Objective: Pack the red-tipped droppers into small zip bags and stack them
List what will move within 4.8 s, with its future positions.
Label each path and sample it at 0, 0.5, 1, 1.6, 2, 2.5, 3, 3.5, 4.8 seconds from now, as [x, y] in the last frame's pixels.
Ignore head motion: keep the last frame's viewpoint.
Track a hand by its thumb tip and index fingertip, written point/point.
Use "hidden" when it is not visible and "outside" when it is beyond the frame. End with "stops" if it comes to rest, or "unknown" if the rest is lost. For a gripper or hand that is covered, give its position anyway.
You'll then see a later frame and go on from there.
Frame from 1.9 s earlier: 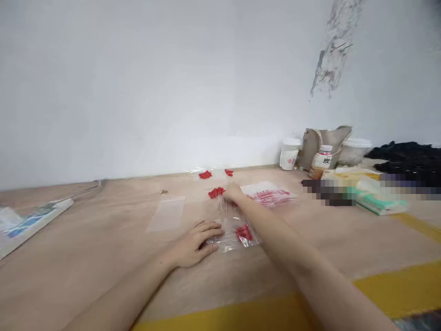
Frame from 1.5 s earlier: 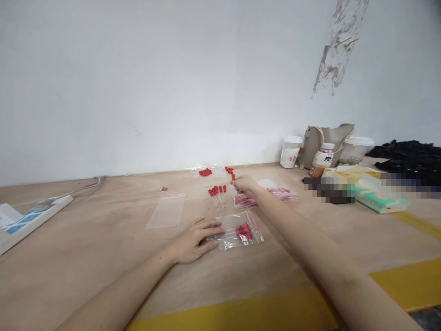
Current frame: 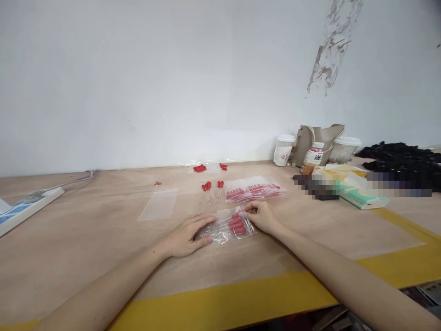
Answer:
clear zip bag with red droppers: [228, 226] [229, 225] [227, 227] [228, 228] [228, 228] [229, 228] [228, 227] [227, 226] [258, 189]
red-tipped dropper: [222, 190] [222, 190] [220, 189] [262, 195] [259, 199] [257, 203] [240, 212] hidden hidden
left hand: [212, 239]/[218, 219] [212, 238]/[220, 223] [211, 240]/[221, 223] [212, 240]/[221, 223] [212, 241]/[221, 224] [212, 241]/[220, 222] [213, 241]/[221, 221] [212, 241]/[221, 221] [170, 208]/[167, 204]
right hand: [241, 213]/[243, 214] [241, 196]/[241, 196] [214, 176]/[217, 176] [257, 190]/[264, 180] [256, 195]/[265, 192] [256, 200]/[263, 197] [248, 213]/[248, 209] [245, 209]/[245, 206] [268, 189]/[275, 192]

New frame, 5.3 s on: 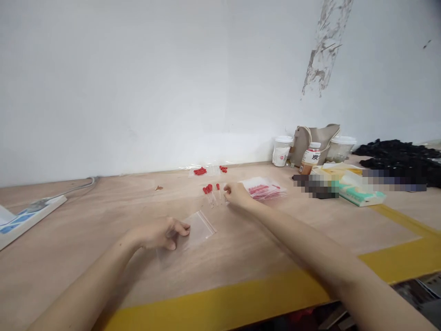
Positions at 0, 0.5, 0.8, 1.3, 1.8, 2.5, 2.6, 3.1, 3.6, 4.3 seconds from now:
small clear zip bag: [187, 234] [198, 231] [210, 232] [218, 231] [218, 229] [218, 229] [218, 228] [225, 227] [224, 228] [219, 227]
red-tipped dropper: [219, 193] [238, 201] [251, 205] [251, 208] [252, 210] [237, 226] [234, 225] [230, 228] [222, 229] [222, 229]
left hand: [183, 245]/[193, 233] [212, 239]/[216, 220] [223, 239]/[227, 222] [231, 239]/[234, 219] [231, 239]/[235, 220] [232, 234]/[236, 217] [232, 234]/[237, 218] [215, 241]/[222, 225] [212, 238]/[220, 228] [207, 241]/[217, 230]

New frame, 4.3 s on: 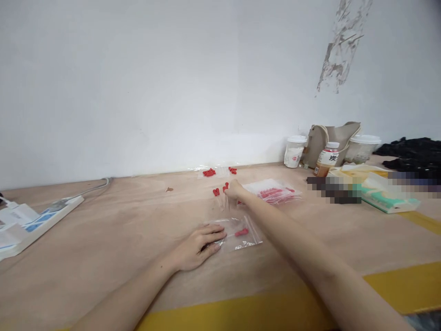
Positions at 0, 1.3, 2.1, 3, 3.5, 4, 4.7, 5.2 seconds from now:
red-tipped dropper: [225, 196] [237, 229] hidden hidden hidden hidden hidden hidden
red-tipped dropper: hidden [234, 197] [230, 198] [269, 209] [268, 214] [248, 225] hidden hidden
red-tipped dropper: hidden [222, 197] [222, 197] [222, 197] [222, 197] [222, 197] [222, 197] [228, 190]
right hand: [224, 191]/[225, 181] [250, 227]/[251, 225] [231, 192]/[231, 188] [270, 201]/[275, 199] [271, 205]/[275, 203] [255, 227]/[257, 223] [238, 199]/[236, 198] [225, 191]/[225, 185]

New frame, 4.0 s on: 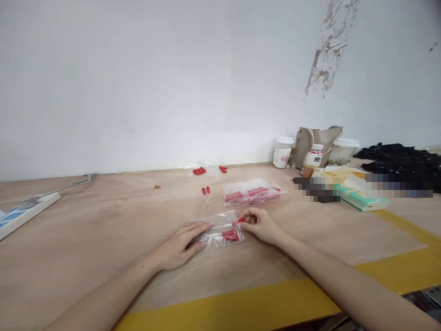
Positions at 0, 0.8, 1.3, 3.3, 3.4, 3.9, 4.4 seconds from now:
red-tipped dropper: [209, 196] [209, 196] [216, 189] hidden hidden hidden hidden
red-tipped dropper: [205, 197] [205, 197] [205, 197] [203, 196] [209, 192] [259, 205] [247, 212]
right hand: [240, 225]/[242, 222] [226, 198]/[224, 197] [213, 190]/[213, 184] [203, 197]/[201, 191] [209, 190]/[208, 182] [259, 198]/[266, 192] [251, 203]/[255, 203]

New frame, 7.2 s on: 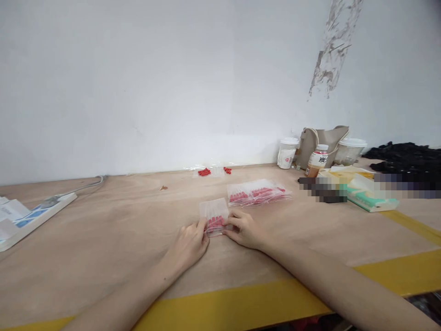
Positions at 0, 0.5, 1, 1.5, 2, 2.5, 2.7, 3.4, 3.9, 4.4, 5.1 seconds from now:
small clear zip bag: [215, 217] [214, 210] [215, 210] [215, 205] [215, 206] [213, 206] [212, 205] [211, 207] [211, 206] [211, 206] [181, 203]
left hand: [202, 234]/[206, 231] [210, 223]/[209, 224] [199, 227]/[206, 225] [200, 220]/[203, 219] [203, 219]/[209, 216] [205, 218]/[208, 217] [212, 217]/[216, 215] [204, 218]/[210, 216] [203, 217]/[208, 216] [199, 217]/[208, 215] [181, 214]/[186, 201]
right hand: [225, 231]/[224, 228] [230, 221]/[225, 223] [233, 218]/[230, 222] [230, 211]/[230, 214] [231, 211]/[231, 214] [227, 210]/[228, 213] [223, 211]/[227, 216] [223, 213]/[220, 216] [226, 211]/[223, 214] [221, 213]/[227, 215] [265, 191]/[260, 193]

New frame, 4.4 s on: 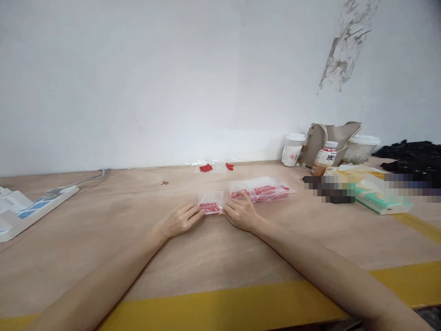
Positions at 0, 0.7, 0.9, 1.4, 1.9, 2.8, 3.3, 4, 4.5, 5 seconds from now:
clear zip bag with red droppers: [265, 188] [263, 188] [251, 189] [217, 201] [217, 197] [217, 199] [216, 199] [216, 198] [213, 199] [184, 198]
small clear zip bag: [211, 203] [180, 199] stops
left hand: [198, 214]/[207, 212] [180, 210]/[186, 197] [185, 214]/[191, 201] [205, 215]/[209, 204] [207, 209]/[211, 207] [205, 209]/[208, 210] [205, 209]/[206, 211] [205, 209]/[205, 211] [212, 209]/[218, 202] [174, 203]/[184, 198]
right hand: [221, 211]/[227, 212] [268, 189]/[263, 191] [253, 182]/[249, 183] [225, 215]/[219, 205] [231, 202]/[233, 205] [235, 203]/[238, 208] [212, 207]/[214, 210] [231, 203]/[230, 205] [228, 205]/[231, 208] [246, 202]/[243, 195]

